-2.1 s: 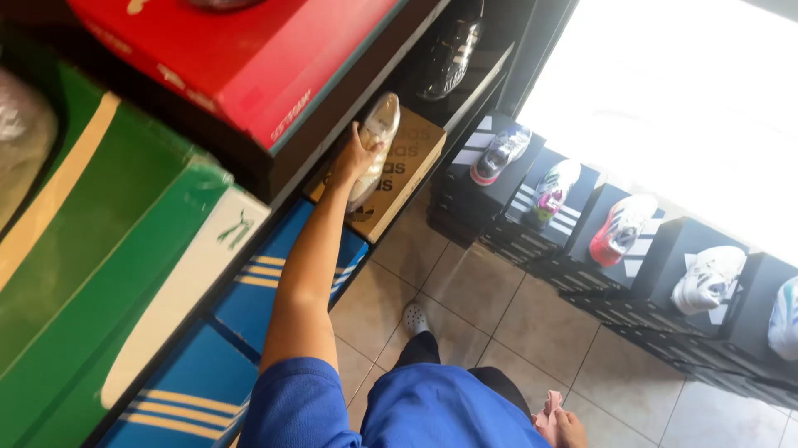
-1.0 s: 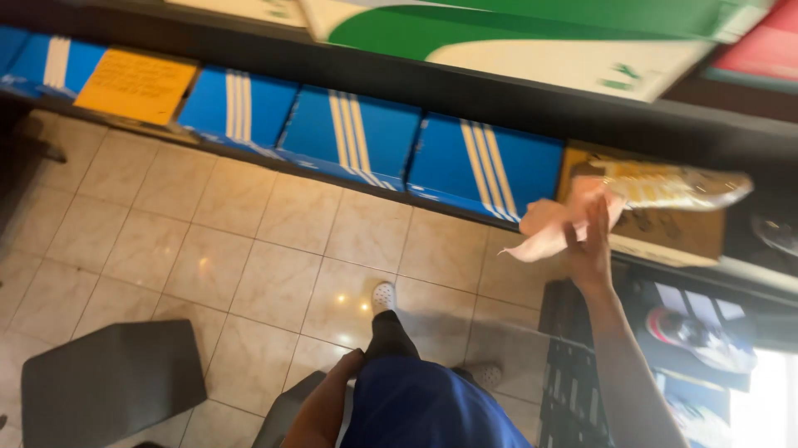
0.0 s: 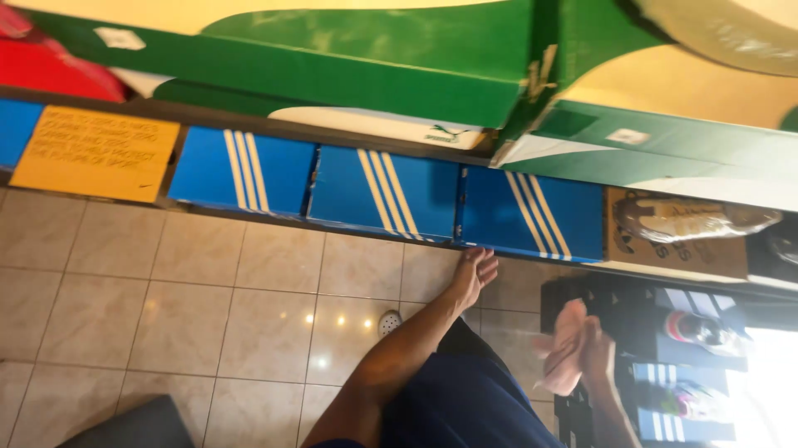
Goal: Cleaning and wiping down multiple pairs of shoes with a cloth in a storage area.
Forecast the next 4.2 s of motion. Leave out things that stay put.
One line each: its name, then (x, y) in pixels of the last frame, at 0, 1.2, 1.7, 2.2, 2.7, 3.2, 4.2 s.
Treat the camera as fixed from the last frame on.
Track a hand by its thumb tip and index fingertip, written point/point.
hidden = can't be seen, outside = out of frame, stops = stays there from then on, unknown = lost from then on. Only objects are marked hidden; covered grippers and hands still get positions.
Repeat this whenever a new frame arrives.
pink cloth: (565, 346) (592, 278) (562, 397) (562, 425) outside outside outside
black sneaker with red stripes: hidden (559, 241) (607, 346) (575, 360) (577, 389) outside (611, 434)
blue Adidas shoebox: (532, 215) (574, 193) (551, 203) (539, 216) (577, 254) stops
left hand: (483, 248)/(479, 247) (516, 191)/(522, 213) (525, 265)/(530, 257) (509, 276)/(529, 244) (564, 395)/(559, 332) outside/(618, 407) (618, 425)/(618, 385)
right hand: (589, 315)/(577, 330) (587, 251)/(591, 226) (594, 367)/(598, 386) (566, 384)/(574, 388) (569, 418)/(576, 417) (693, 417)/(672, 404) (612, 431)/(603, 398)

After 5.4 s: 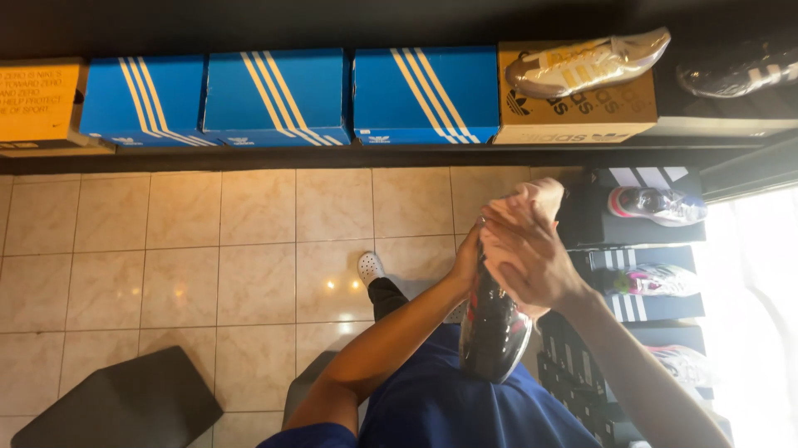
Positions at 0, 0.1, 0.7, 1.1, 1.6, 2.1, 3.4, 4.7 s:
pink cloth: (526, 230) (497, 260) (521, 294) (498, 298) (535, 234) (530, 263) (491, 260) (496, 309)
black sneaker with red stripes: (495, 311) (485, 322) (484, 289) (486, 291) (516, 324) (492, 293) (476, 302) (482, 232)
left hand: (481, 218)/(503, 222) (481, 239)/(484, 236) (459, 223)/(494, 224) (475, 222)/(505, 233) (521, 233)/(512, 219) (465, 223)/(473, 217) (455, 224)/(460, 215) (449, 193)/(443, 167)
right hand: (515, 262)/(485, 236) (511, 281)/(461, 268) (512, 305)/(523, 265) (497, 323)/(499, 275) (519, 250)/(484, 254) (547, 264)/(526, 229) (479, 302)/(458, 275) (469, 319)/(505, 289)

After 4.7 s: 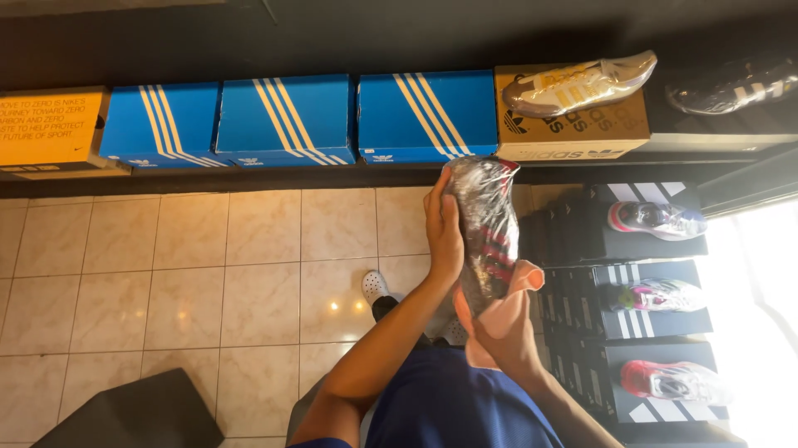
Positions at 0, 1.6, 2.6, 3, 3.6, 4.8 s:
pink cloth: (501, 314) (462, 290) (539, 236) (494, 293) (489, 275) (483, 250)
black sneaker with red stripes: (486, 236) (478, 227) (487, 271) (490, 238) (471, 223) (429, 67)
left hand: (454, 198)/(448, 173) (452, 213)/(476, 230) (496, 269)/(482, 235) (481, 236)/(461, 210) (471, 267)/(455, 216) (404, 135)/(407, 110)
right hand: (474, 324)/(510, 294) (458, 312)/(445, 296) (560, 214)/(541, 204) (467, 303)/(494, 261) (476, 271)/(487, 241) (486, 235)/(477, 236)

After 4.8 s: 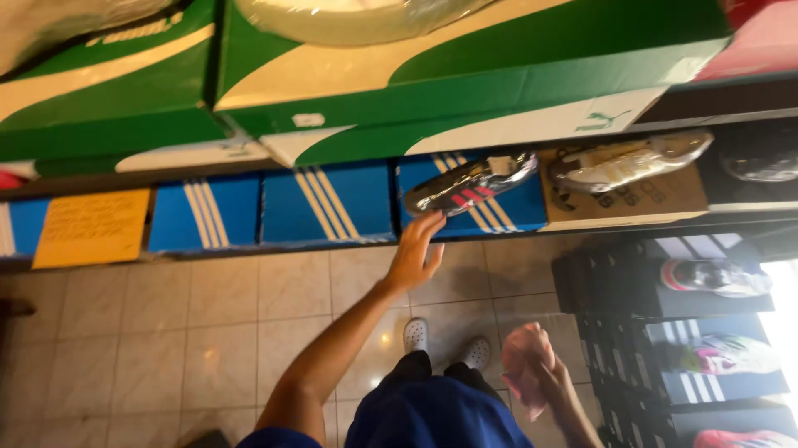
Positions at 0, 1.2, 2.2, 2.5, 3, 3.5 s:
pink cloth: (525, 367) (359, 227) (367, 345) (374, 247) (406, 225) (424, 361)
cream sneaker with dark sole: hidden hidden hidden (335, 206) (348, 210) (386, 305)
blue Adidas shoebox: (327, 204) (327, 204) (322, 199) (317, 193) (308, 196) (273, 225)
left hand: (440, 249)/(442, 222) (247, 366)/(256, 362) (295, 216)/(307, 227) (299, 153)/(315, 165) (307, 158)/(321, 182) (309, 249)/(324, 275)
right hand: (529, 355)/(516, 347) (338, 227)/(355, 200) (375, 317)/(377, 350) (366, 227)/(372, 215) (375, 218)/(385, 206) (413, 333)/(425, 309)

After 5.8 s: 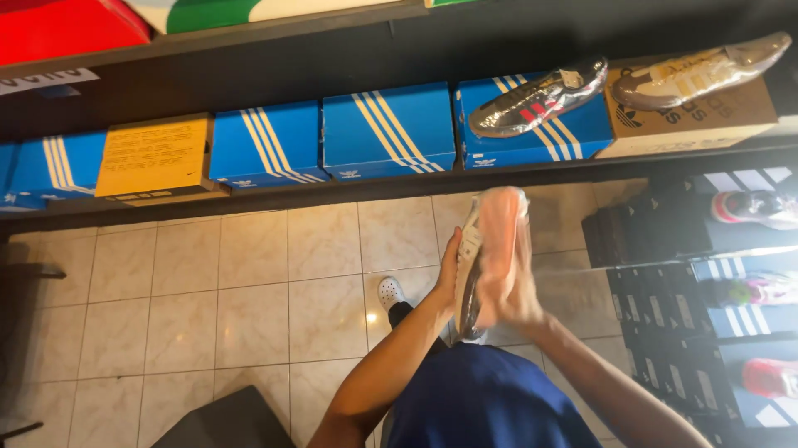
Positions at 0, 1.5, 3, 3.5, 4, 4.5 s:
pink cloth: (499, 249) (479, 288) (504, 280) (534, 259) (498, 261) (568, 271)
cream sneaker with dark sole: (476, 268) (488, 236) (500, 275) (500, 306) (494, 279) (506, 301)
left hand: (461, 224)/(496, 240) (449, 246)/(468, 248) (493, 258)/(505, 250) (506, 278)/(513, 257) (483, 260)/(498, 271) (499, 281)/(513, 267)
right hand: (488, 288)/(506, 243) (467, 342)/(471, 283) (507, 270)/(508, 237) (533, 265)/(534, 255) (526, 273)/(502, 255) (534, 237)/(516, 229)

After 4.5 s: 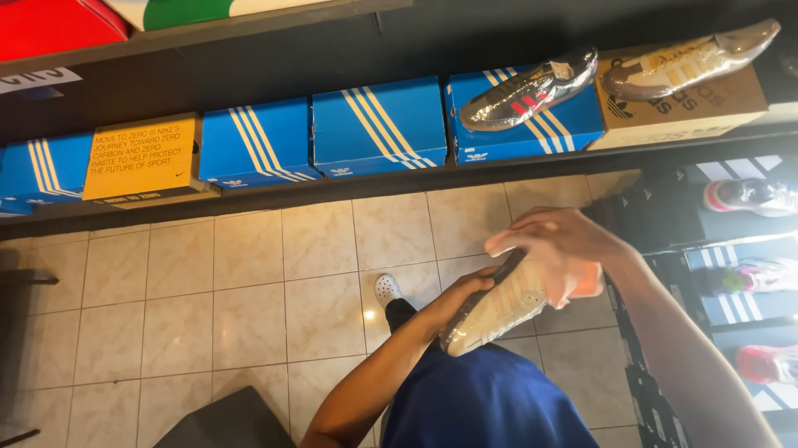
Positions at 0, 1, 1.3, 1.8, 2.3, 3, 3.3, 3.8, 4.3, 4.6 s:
pink cloth: (564, 271) (500, 317) (491, 308) (478, 263) (423, 260) (406, 222) (364, 274) (434, 287) (440, 198) (338, 129)
cream sneaker with dark sole: (501, 302) (479, 247) (477, 246) (462, 287) (369, 300) (314, 202) (358, 161) (400, 102) (397, 90) (397, 90)
left hand: (494, 283)/(508, 269) (446, 230)/(494, 227) (447, 242)/(490, 243) (450, 250)/(479, 257) (401, 252)/(406, 245) (332, 213)/(326, 187) (374, 173)/(364, 148) (427, 114)/(417, 84) (352, 260)/(351, 248) (312, 298)/(312, 298)
right hand: (529, 237)/(510, 230) (499, 300)/(501, 280) (493, 307)/(498, 273) (458, 312)/(443, 273) (393, 251)/(399, 247) (374, 219)/(374, 229) (383, 244)/(379, 249) (454, 261)/(445, 265) (441, 204)/(436, 192) (325, 144)/(326, 126)

